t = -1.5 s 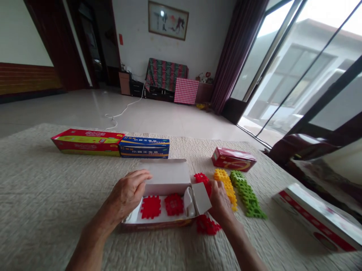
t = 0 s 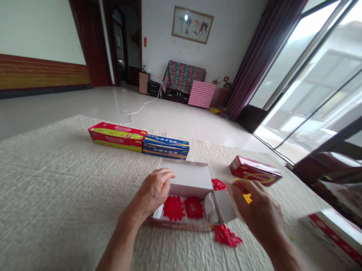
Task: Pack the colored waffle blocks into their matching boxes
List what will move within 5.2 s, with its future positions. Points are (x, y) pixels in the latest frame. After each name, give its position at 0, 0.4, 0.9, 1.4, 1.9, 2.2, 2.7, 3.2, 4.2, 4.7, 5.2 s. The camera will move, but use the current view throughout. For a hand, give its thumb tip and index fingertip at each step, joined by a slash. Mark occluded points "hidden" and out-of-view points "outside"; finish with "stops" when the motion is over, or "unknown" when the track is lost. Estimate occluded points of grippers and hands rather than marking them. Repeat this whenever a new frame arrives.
red waffle block: (218, 184) (219, 184) (220, 182) (193, 199) (193, 206) stops
left hand: (166, 180)/(178, 177) (167, 181)/(176, 178) (166, 181)/(176, 177) (167, 180)/(178, 177) (167, 180)/(178, 177) (167, 180)/(176, 177) (169, 181)/(176, 178) (170, 172)/(176, 170) (168, 177)/(172, 183) (165, 175)/(166, 179) (161, 173)/(163, 178)
right hand: (233, 186)/(231, 187) (223, 183)/(222, 180) (219, 179)/(220, 175) (191, 205)/(193, 199) (195, 200)/(198, 198) (238, 188)/(236, 188) (233, 196)/(228, 192) (233, 199)/(230, 197) (223, 202)/(220, 203) (217, 204)/(213, 205) (237, 202)/(232, 199)

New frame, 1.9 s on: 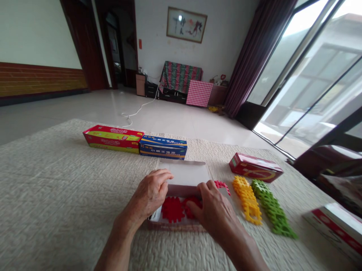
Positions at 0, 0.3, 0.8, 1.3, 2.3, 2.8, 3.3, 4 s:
left hand: (164, 181)/(175, 178) (164, 181)/(174, 177) (166, 182)/(174, 179) (166, 172)/(173, 170) (165, 178)/(169, 183) (162, 176)/(164, 180) (158, 174)/(160, 179) (158, 174)/(161, 175)
right hand: (194, 200)/(197, 198) (237, 185)/(235, 186) (233, 194)/(227, 191) (233, 197)/(230, 195) (222, 201)/(219, 202) (216, 203)/(213, 204) (237, 200)/(232, 198) (232, 202)/(225, 201)

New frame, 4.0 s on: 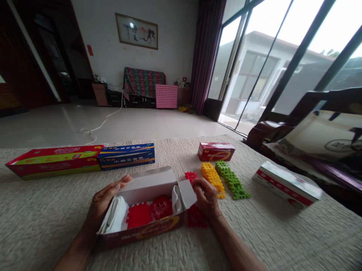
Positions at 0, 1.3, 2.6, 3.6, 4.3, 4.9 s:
red cardboard box with white interior: (147, 217) (149, 217) (151, 217) (152, 217) (149, 221) (156, 217)
red window waffle block: hidden (183, 164) (167, 208) stops
red open-center waffle block: hidden hidden hidden (195, 166) (147, 214) (147, 219)
left hand: (120, 185)/(125, 185) (122, 185)/(127, 189) (123, 185)/(129, 189) (124, 185)/(129, 189) (128, 186)/(134, 189) (131, 192)/(138, 188)
right hand: (198, 187)/(193, 188) (184, 174)/(179, 161) unknown

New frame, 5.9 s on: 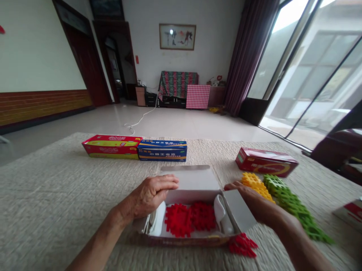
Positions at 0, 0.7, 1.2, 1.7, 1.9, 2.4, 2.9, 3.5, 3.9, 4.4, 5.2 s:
red square-frame waffle block: hidden (201, 201) (200, 215) stops
solid red waffle block: hidden hidden hidden hidden hidden (223, 175) (175, 218) stops
bunch of red waffle blocks: (242, 245) (242, 245) (242, 245) (242, 245) (242, 245) (242, 245) (242, 245) (242, 245) (241, 246) (251, 239) (282, 211)
left hand: (167, 188)/(180, 189) (167, 188)/(178, 190) (167, 189)/(179, 190) (168, 190)/(178, 190) (168, 190)/(179, 191) (167, 186)/(177, 182) (167, 183)/(176, 175) (167, 184)/(176, 180) stops
right hand: (232, 200)/(232, 203) (206, 213)/(197, 195) (215, 209)/(205, 195) unknown

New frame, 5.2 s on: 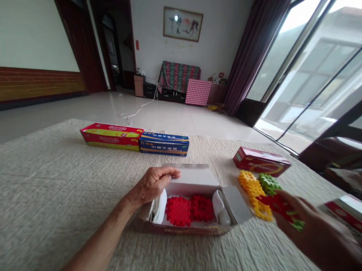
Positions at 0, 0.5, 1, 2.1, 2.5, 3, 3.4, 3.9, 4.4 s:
bunch of red waffle blocks: (277, 205) (189, 202) (202, 205) (204, 208) (207, 210) (204, 210) (200, 208) stops
left hand: (171, 177)/(180, 174) (171, 176)/(181, 173) (170, 178)/(181, 174) (202, 195)/(208, 198) (205, 207)/(211, 215) (198, 200)/(207, 206) (182, 212)/(192, 214) (183, 215)/(187, 216) (182, 210)/(184, 214)
right hand: (271, 211)/(264, 192) (191, 207)/(179, 192) (214, 202)/(203, 183) (239, 216)/(239, 197) (239, 216)/(238, 197) (237, 215)/(236, 197) (239, 213)/(243, 195) (239, 216)/(237, 200) (240, 215)/(237, 200)

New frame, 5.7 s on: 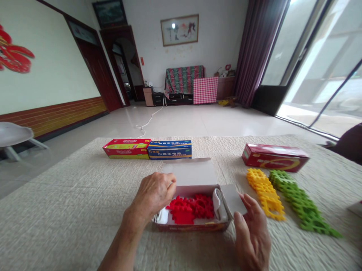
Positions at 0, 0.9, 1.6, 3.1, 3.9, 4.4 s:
red cardboard box with white interior: (192, 212) (191, 210) (193, 210) (195, 200) stops
left hand: (170, 182)/(172, 189) (157, 181)/(166, 174) (162, 184)/(161, 153) (174, 200)/(179, 192) (174, 191)/(178, 193) (174, 192)/(178, 194)
right hand: (237, 212)/(244, 195) (230, 213)/(223, 200) (229, 212)/(232, 191) (228, 215)/(232, 191) (233, 211)/(224, 196) (228, 208)/(223, 201)

